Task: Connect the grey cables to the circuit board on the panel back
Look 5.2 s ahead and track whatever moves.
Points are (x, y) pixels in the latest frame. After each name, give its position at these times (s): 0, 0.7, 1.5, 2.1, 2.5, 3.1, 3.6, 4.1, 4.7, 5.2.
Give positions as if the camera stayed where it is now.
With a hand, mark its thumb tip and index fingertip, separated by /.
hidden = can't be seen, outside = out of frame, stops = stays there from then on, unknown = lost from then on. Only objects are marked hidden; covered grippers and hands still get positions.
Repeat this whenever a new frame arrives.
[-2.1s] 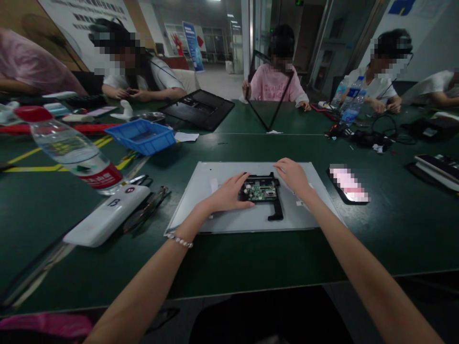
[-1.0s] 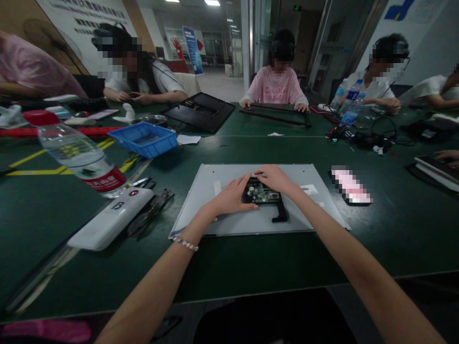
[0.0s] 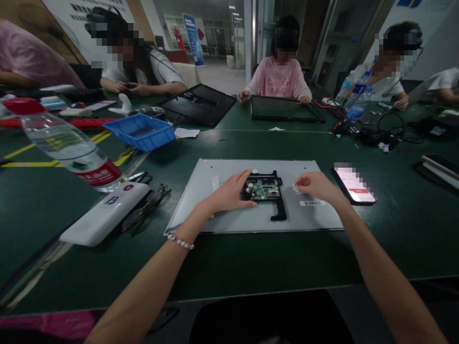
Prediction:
long white tape strip: (215, 183) (215, 183) (215, 183) (215, 183) (216, 189) (226, 196) (226, 200) (223, 199) stops
small white tape piece: (296, 188) (284, 193) (284, 192) (285, 191) (282, 191) stops
left hand: (255, 205)/(254, 170) (254, 204)/(254, 170) (255, 204)/(254, 170) (231, 173)/(230, 160) (215, 182)/(217, 178) (222, 186)/(223, 187) (227, 192)/(230, 191) (227, 199)/(229, 188) (224, 194)/(225, 190) (224, 193)/(224, 191)
right hand: (300, 189)/(296, 189) (288, 192)/(282, 191) (284, 194)/(282, 190) (286, 183)/(283, 182) (283, 186)/(278, 187) (281, 186)/(275, 187) (240, 213)/(230, 204) (227, 227)/(223, 217) (228, 223)/(225, 221) (230, 222)/(227, 223)

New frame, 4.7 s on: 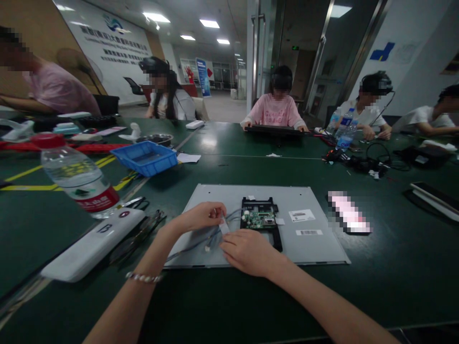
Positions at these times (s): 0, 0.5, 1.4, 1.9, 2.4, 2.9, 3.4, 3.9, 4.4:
long white tape strip: (224, 227) (223, 227) (223, 227) (208, 216) stops
small white tape piece: (280, 221) (280, 221) (280, 221) (280, 221) (286, 220) (297, 218) stops
left hand: (223, 222)/(225, 218) (223, 221)/(224, 219) (220, 217)/(223, 213) (211, 203)/(216, 206) (240, 213)/(247, 199) (254, 232)/(263, 214) stops
right hand: (226, 256)/(224, 253) (229, 254)/(225, 255) (249, 224)/(241, 221) (290, 215)/(285, 211) (288, 220)/(285, 219) (283, 199)/(280, 193) (256, 197)/(252, 199) stops

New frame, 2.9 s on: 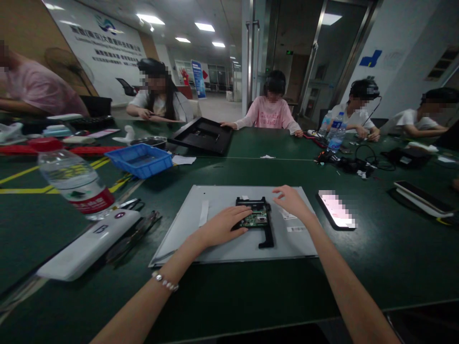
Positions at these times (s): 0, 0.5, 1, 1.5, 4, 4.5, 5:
small white tape piece: (245, 198) (245, 198) (247, 198) (246, 199) (274, 200) stops
right hand: (275, 199)/(272, 193) (249, 198)/(246, 199) stops

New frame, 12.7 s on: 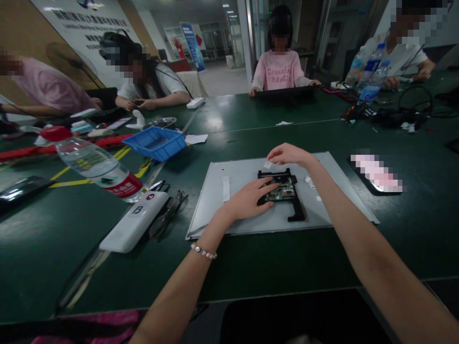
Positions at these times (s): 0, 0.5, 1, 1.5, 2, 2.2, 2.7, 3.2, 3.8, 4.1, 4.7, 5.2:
long white tape strip: (226, 188) (226, 188) (226, 188) (226, 188) (226, 188) (226, 188) (226, 188) (226, 188) (226, 188) (226, 188) (227, 183) (241, 198)
small white tape piece: hidden hidden (309, 181) (311, 183) (305, 184) (302, 184) (298, 184) (297, 184) (305, 181) (301, 184) stops
right hand: (272, 162)/(267, 163) (271, 169)/(265, 168) (302, 170)/(298, 169) (313, 181)/(311, 180) (306, 182)/(304, 184) (303, 186)/(301, 186) (304, 184)/(302, 183) (300, 188)/(297, 184) (308, 181)/(303, 181) (305, 182)/(301, 183) (302, 182)/(297, 182) (302, 182)/(297, 183)

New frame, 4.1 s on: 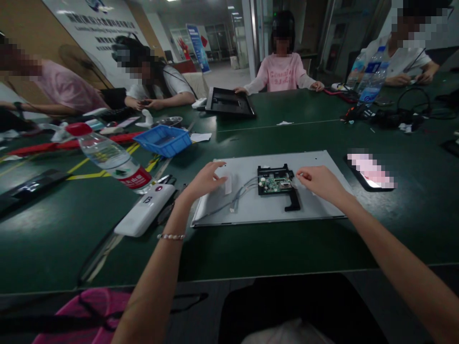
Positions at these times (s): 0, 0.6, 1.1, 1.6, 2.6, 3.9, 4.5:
long white tape strip: (228, 184) (229, 176) (241, 190) (242, 192) (245, 194) (233, 189) (232, 187)
small white tape piece: (265, 166) (265, 166) (265, 166) (265, 166) (265, 166) (265, 166) (296, 161)
small white tape piece: (297, 179) (295, 179) (296, 178) (298, 177) (294, 184) (309, 177) (309, 177)
left hand: (228, 179)/(230, 166) (226, 169)/(228, 170) (236, 180)/(237, 172) (245, 196)/(241, 184) (250, 199)/(250, 193) (240, 187)/(238, 191) (239, 183)/(238, 188)
right hand: (301, 177)/(297, 178) (298, 177)/(294, 177) (297, 176)/(293, 178) (304, 174)/(299, 176) (298, 185)/(297, 185) (263, 167)/(263, 163) (310, 163)/(299, 156)

